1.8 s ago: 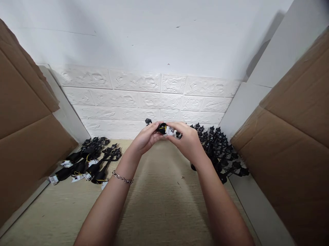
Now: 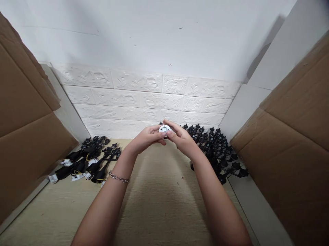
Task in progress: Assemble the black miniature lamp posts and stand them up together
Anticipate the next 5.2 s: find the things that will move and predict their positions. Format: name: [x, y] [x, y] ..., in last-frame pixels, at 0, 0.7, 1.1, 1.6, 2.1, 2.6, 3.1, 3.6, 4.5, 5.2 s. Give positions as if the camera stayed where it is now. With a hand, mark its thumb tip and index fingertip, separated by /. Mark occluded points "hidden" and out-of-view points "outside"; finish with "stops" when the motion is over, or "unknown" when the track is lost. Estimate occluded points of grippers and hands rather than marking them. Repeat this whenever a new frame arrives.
left hand: [168, 135]/[172, 132] [166, 132]/[170, 122] [172, 136]/[174, 126] [174, 134]/[175, 126] [173, 134]/[175, 125] [172, 133]/[174, 124] [171, 131]/[170, 122] [166, 126]/[170, 122] [166, 130]/[170, 125] [168, 133]/[171, 126]
right hand: [166, 132]/[163, 120] [171, 128]/[164, 120] [172, 125]/[165, 121] [171, 125]/[166, 126] [172, 126]/[168, 127] [175, 123]/[169, 122] [173, 125]/[167, 122] [174, 125]/[165, 122] [174, 132]/[165, 127] [174, 133]/[166, 128]

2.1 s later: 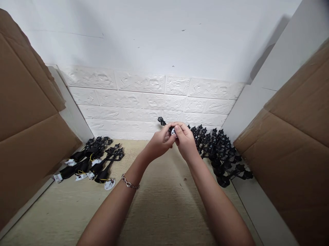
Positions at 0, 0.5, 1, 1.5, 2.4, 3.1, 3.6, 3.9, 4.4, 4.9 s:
left hand: [176, 135]/[178, 126] [175, 134]/[177, 125] [175, 132]/[173, 123] [170, 127]/[173, 123] [170, 131]/[173, 126] [172, 134]/[174, 126] [172, 129]/[175, 127] [164, 124]/[171, 123] [166, 122]/[174, 122] [176, 131]/[175, 117]
right hand: [175, 126]/[172, 127] [179, 123]/[172, 123] [177, 125]/[171, 122] [177, 126]/[169, 122] [178, 133]/[169, 127] [178, 134]/[170, 128] [178, 130]/[170, 127] [170, 131]/[174, 126] [174, 132]/[172, 124] [178, 131]/[170, 123]

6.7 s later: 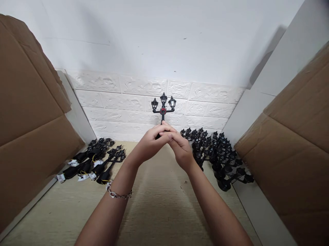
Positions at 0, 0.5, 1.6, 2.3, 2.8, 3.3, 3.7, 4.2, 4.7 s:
black miniature lamp post: [163, 118] [163, 119] [166, 119] [167, 120] [166, 121] [172, 134] [177, 144] [175, 138] [176, 141]
left hand: [172, 135]/[178, 136] [177, 136]/[178, 137] [177, 136]/[177, 140] [180, 138]/[181, 138] [172, 133]/[178, 135] [175, 147]/[174, 151] [175, 158]/[176, 160] [176, 153]/[177, 154] [178, 149]/[170, 156]
right hand: [168, 137]/[157, 134] [170, 140]/[159, 133] [169, 137]/[160, 134] [178, 133]/[163, 134] [181, 129]/[169, 131] [186, 129]/[189, 116] [195, 125]/[191, 128] [195, 124]/[191, 129] [188, 128]/[187, 133]

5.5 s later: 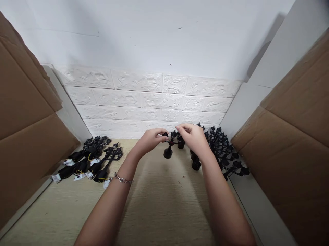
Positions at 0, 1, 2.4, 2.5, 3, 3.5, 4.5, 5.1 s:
black miniature lamp post: [170, 143] [179, 146] [165, 136] [164, 133] [164, 134] [168, 138] stops
black miniature lamp post: [102, 162] [102, 162] [102, 162] [102, 162] [99, 159] [97, 158] [138, 118] [165, 120]
left hand: [168, 139]/[169, 137] [175, 144]/[174, 142] [120, 146]/[117, 149] [120, 146]/[116, 149] [116, 149]/[116, 148] [110, 145]/[109, 144] [119, 108]/[115, 110] [142, 113]/[137, 111]
right hand: [179, 127]/[176, 132] [181, 138]/[179, 143] [170, 121]/[167, 121] [171, 120]/[168, 121] [173, 122]/[169, 123] [169, 113]/[166, 109] [179, 126]/[177, 122] [170, 130]/[172, 120]

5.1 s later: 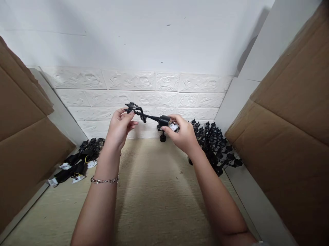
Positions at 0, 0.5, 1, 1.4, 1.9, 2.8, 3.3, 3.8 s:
black miniature lamp post: [149, 117] [150, 121] [145, 127] [147, 126] [147, 127] [152, 128] stops
left hand: [135, 113]/[130, 110] [154, 128]/[159, 115] [157, 133]/[158, 122] [158, 132]/[156, 123] [155, 134]/[155, 124] [158, 134]/[163, 123] [160, 128]/[162, 122] [159, 125]/[163, 120]
right hand: [164, 127]/[166, 118] [162, 129]/[163, 119] [156, 136]/[157, 118] [158, 132]/[158, 123] [168, 132]/[157, 124] [161, 132]/[157, 122] stops

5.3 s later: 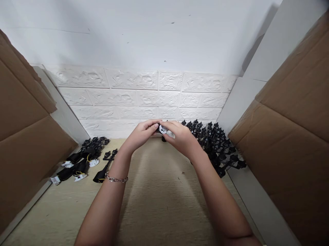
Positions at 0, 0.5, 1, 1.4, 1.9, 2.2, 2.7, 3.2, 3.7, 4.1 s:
black miniature lamp post: [158, 128] [157, 126] [158, 126] [159, 126] [162, 125] [161, 124] [165, 125] [165, 125] stops
left hand: [161, 125]/[163, 122] [161, 125]/[163, 120] [162, 125]/[162, 123] [162, 126]/[160, 114] [163, 125]/[164, 116] [163, 124]/[164, 115] [166, 125]/[169, 116] [166, 126]/[169, 118] [165, 123]/[169, 118] [165, 124]/[169, 121]
right hand: [166, 134]/[158, 124] [164, 131]/[162, 121] [162, 131]/[160, 121] [160, 132]/[159, 118] [165, 124]/[162, 116] [164, 124]/[161, 114] [167, 123]/[162, 116] [167, 124]/[161, 119] [167, 123]/[161, 121] [167, 123]/[160, 124]

